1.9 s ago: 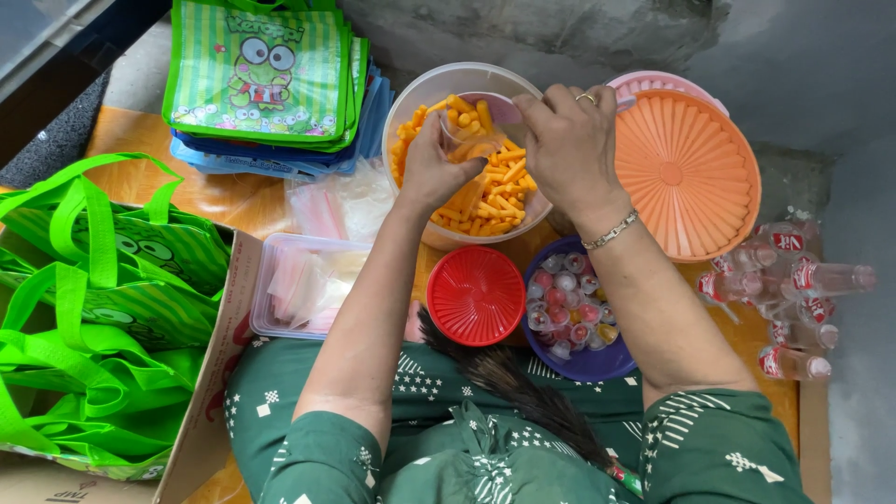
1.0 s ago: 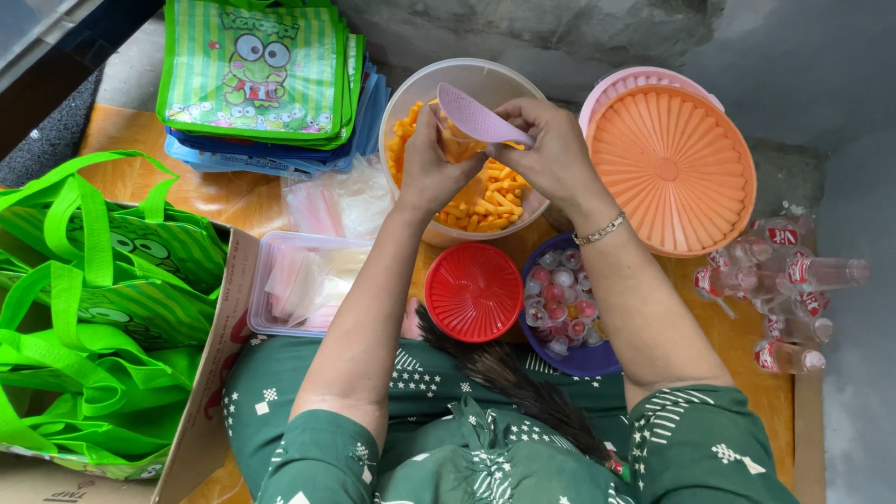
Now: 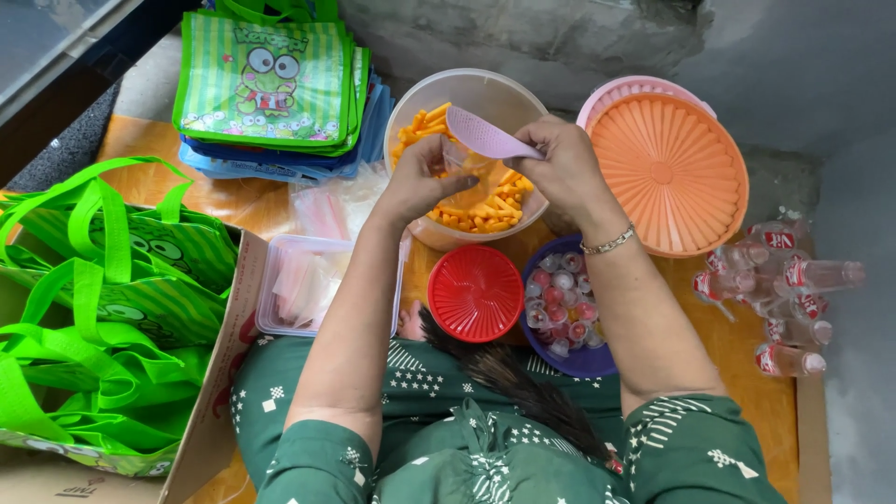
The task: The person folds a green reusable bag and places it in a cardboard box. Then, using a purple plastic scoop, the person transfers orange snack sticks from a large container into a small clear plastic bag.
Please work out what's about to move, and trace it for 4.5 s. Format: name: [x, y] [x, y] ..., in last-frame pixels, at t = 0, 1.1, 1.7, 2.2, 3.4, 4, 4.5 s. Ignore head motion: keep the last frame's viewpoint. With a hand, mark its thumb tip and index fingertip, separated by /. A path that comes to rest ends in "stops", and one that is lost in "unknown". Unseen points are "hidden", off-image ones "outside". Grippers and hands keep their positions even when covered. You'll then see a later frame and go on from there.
purple plastic scoop: [497, 139] [528, 109] [511, 129] [504, 137] [487, 154] [481, 173] [486, 172]
small clear plastic bag of snack sticks: [469, 175] [487, 166] [478, 187] [467, 195] [483, 200] [474, 207] [477, 220]
left hand: [479, 183]/[468, 159] [486, 182]/[485, 158] [483, 184]/[484, 156] [476, 163]/[478, 151] [497, 226]/[499, 159] [486, 221]/[492, 172] [498, 207]/[503, 171]
right hand: [510, 161]/[508, 149] [525, 134]/[530, 120] [515, 152]/[519, 132] [498, 163]/[509, 145] [507, 166]/[503, 151] [500, 176]/[500, 160] [501, 182]/[490, 159]

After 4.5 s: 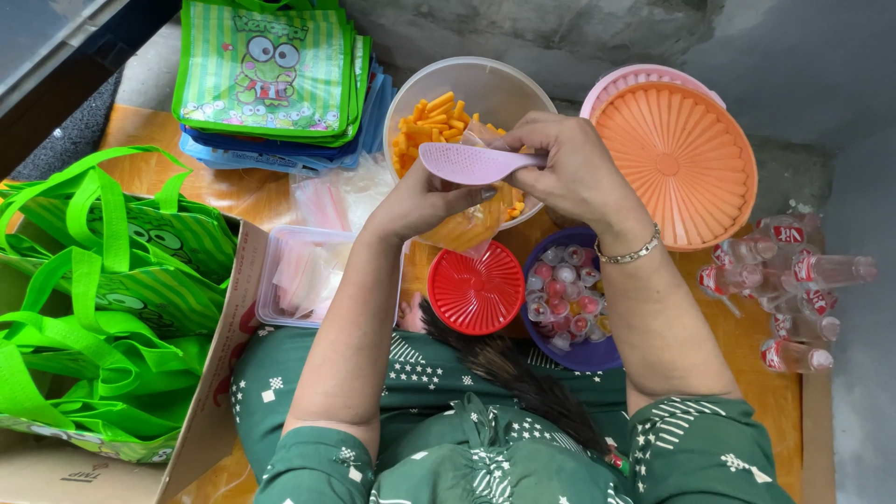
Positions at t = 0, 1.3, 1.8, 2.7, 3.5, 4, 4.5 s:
purple plastic scoop: [482, 164] [505, 147] [513, 138] [451, 210] [487, 168] [509, 219] [565, 345]
small clear plastic bag of snack sticks: [473, 213] [473, 216] [483, 219] [474, 255] [480, 216] [489, 268] [515, 377]
left hand: [495, 200]/[500, 164] [486, 222]/[502, 199] [490, 231]/[507, 186] [492, 229]/[502, 185] [481, 237]/[484, 203] [487, 273]/[494, 230] [510, 396]/[527, 338]
right hand: [497, 174]/[486, 151] [493, 161]/[499, 151] [500, 162]/[497, 155] [474, 206]/[455, 186] [515, 167]/[494, 150] [531, 219]/[521, 204] [586, 335]/[571, 333]

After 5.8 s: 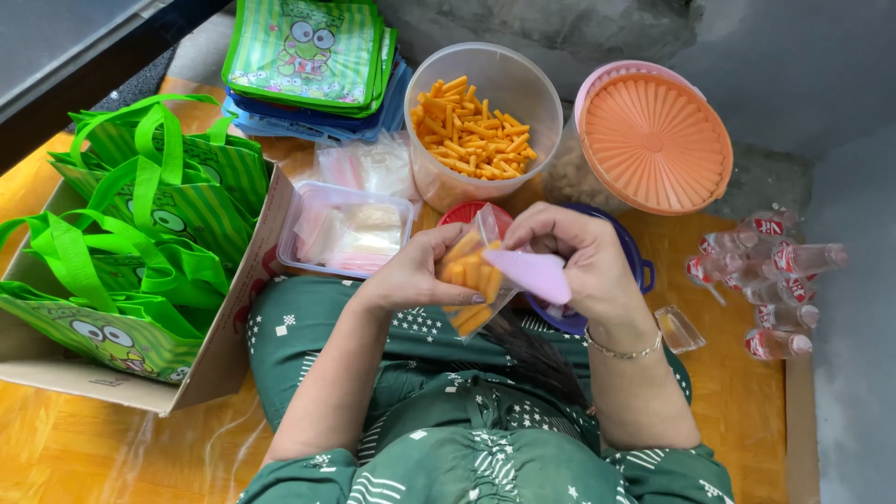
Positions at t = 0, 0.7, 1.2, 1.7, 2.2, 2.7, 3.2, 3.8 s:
purple plastic scoop: [538, 274] [506, 103] [495, 128] [484, 134] [482, 145] [481, 151] [476, 136] [465, 106]
small clear plastic bag of snack sticks: [475, 273] [397, 176] [417, 175] [412, 172] [414, 172] [413, 174] [410, 173] [398, 154]
left hand: [482, 301]/[491, 244] [413, 195]/[399, 168] [428, 194]/[416, 171] [421, 186]/[408, 165] [421, 182]/[411, 164] [422, 182]/[412, 162] [419, 182]/[409, 162] [403, 159]/[398, 142]
right hand: [498, 258]/[509, 241] [515, 101]/[511, 107] [500, 124]/[502, 135] [492, 133]/[483, 137] [483, 135]/[476, 140] [475, 141]/[467, 146] [478, 134]/[473, 134] [484, 109]/[473, 114]

